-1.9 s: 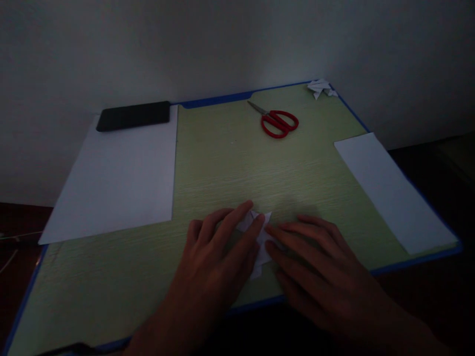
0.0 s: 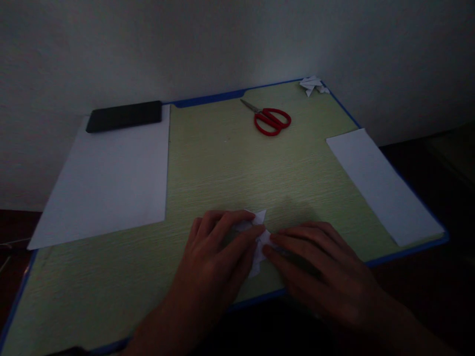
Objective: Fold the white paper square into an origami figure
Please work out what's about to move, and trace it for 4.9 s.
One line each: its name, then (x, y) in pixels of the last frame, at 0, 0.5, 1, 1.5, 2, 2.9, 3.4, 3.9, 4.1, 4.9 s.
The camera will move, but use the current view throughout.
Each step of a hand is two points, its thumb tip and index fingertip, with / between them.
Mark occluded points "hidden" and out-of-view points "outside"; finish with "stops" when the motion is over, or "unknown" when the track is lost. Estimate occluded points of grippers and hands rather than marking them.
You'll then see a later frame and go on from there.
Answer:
white folded paper origami figure: (257, 239) (256, 238) (255, 238) (255, 239) (256, 238) (254, 233) (254, 232) (252, 238) (253, 251) (252, 257)
left hand: (248, 243)/(265, 230) (245, 247)/(268, 236) (249, 249)/(270, 237) (247, 251)/(269, 238) (248, 249)/(264, 230) (252, 268)/(264, 255) (279, 327)/(259, 261) (271, 319)/(264, 267) (248, 293)/(260, 276) (247, 281)/(243, 280)
right hand: (286, 266)/(267, 253) (286, 268)/(269, 252) (284, 272)/(268, 264) (289, 278)/(266, 256) (291, 280)/(268, 255) (296, 282)/(270, 255) (288, 285)/(268, 257) (285, 288)/(270, 262) (273, 251)/(267, 234) (273, 280)/(278, 272)

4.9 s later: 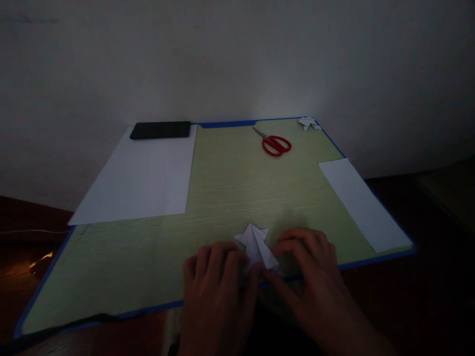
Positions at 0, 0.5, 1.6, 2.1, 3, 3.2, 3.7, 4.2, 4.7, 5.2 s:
white folded paper origami figure: (256, 247) (253, 247) hidden hidden hidden outside hidden hidden outside outside
left hand: (250, 266)/(247, 264) (246, 259)/(231, 256) unknown
right hand: (272, 268)/(277, 260) (266, 256)/(275, 232) unknown

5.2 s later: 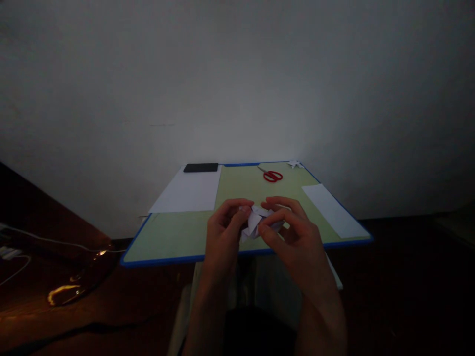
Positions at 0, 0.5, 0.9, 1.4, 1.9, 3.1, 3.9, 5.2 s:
white folded paper origami figure: (257, 222) (255, 221) (254, 221) (255, 221) (261, 213) (270, 218) (269, 215) (266, 208)
left hand: (252, 209)/(252, 207) (251, 209)/(252, 207) (251, 208)/(252, 207) (250, 209)/(252, 207) (261, 215)/(260, 198) (268, 216)/(270, 204) (269, 213)/(256, 192) (267, 214)/(260, 205)
right hand: (261, 225)/(263, 231) (261, 227)/(263, 233) (260, 227)/(262, 234) (259, 227)/(262, 233) (264, 216)/(264, 220) (278, 211)/(270, 204) (278, 208)/(278, 203) (276, 208)/(279, 198)

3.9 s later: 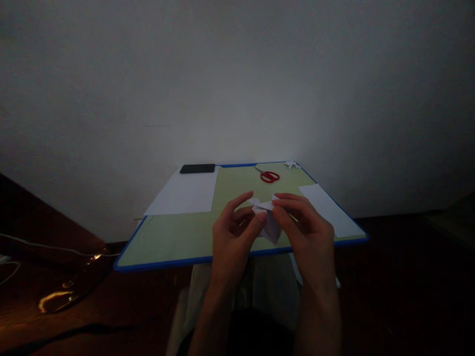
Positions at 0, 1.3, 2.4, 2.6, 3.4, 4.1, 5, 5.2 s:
white folded paper origami figure: (266, 217) (264, 210) (264, 215) (263, 216) (258, 217) (264, 216) (258, 222) (255, 219)
left hand: (267, 214)/(253, 194) (265, 216)/(257, 206) (263, 219)/(264, 210) (262, 219)/(263, 211) (259, 218)/(259, 213) (263, 217)/(253, 197) (259, 213)/(255, 204) (251, 207)/(247, 205)
right hand: (275, 209)/(276, 205) (273, 209)/(277, 199) (270, 217)/(269, 209) (269, 217)/(269, 209) (265, 217)/(265, 214) (269, 217)/(270, 211) (269, 224)/(270, 216) (266, 223)/(267, 213)

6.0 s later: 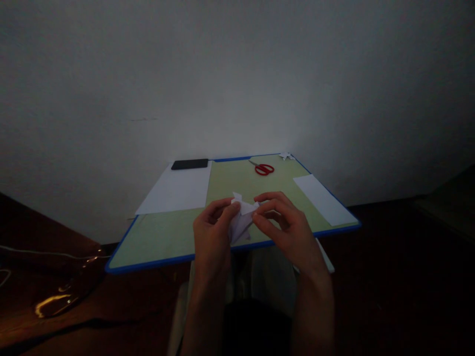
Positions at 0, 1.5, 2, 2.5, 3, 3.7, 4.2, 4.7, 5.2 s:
white folded paper origami figure: (243, 217) (237, 222) (237, 222) (243, 218) (246, 211) (251, 206) (253, 209) (250, 204) (252, 203)
left hand: (242, 203)/(236, 202) (236, 205)/(232, 206) (237, 206)/(233, 206) (245, 206)/(240, 203) (246, 203)/(241, 199) (250, 207)/(241, 201) (247, 207)/(240, 208) (249, 208)/(243, 202) (252, 207)/(247, 203)
right hand: (254, 218)/(256, 219) (251, 223)/(247, 220) (250, 223)/(248, 219) (250, 225)/(253, 208) (254, 212)/(259, 188) (254, 208)/(264, 199) (261, 205)/(271, 209) (253, 207)/(261, 217) (258, 199)/(262, 210)

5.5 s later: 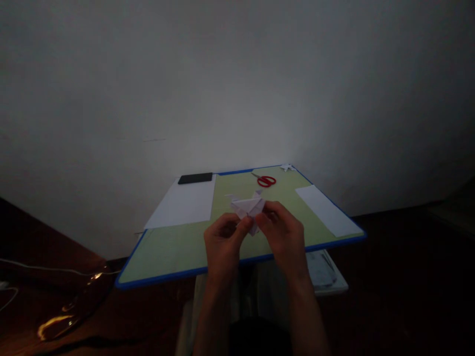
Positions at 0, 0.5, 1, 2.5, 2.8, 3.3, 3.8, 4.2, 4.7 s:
white folded paper origami figure: (249, 210) (247, 211) (245, 217) (243, 212) (244, 216) (250, 217) (254, 222) stops
left hand: (251, 217)/(247, 224) (251, 218)/(252, 221) (238, 213)/(236, 214) (238, 212)/(236, 216) (239, 213)/(237, 217) (243, 214)/(245, 215) (254, 228)/(249, 219) (252, 227)/(246, 220) (257, 231)/(253, 222)
right hand: (255, 216)/(254, 213) (254, 216)/(254, 221) (247, 228)/(248, 224) (253, 225)/(252, 204) (246, 234)/(240, 215) (256, 217)/(253, 218) (258, 217)/(261, 222) stops

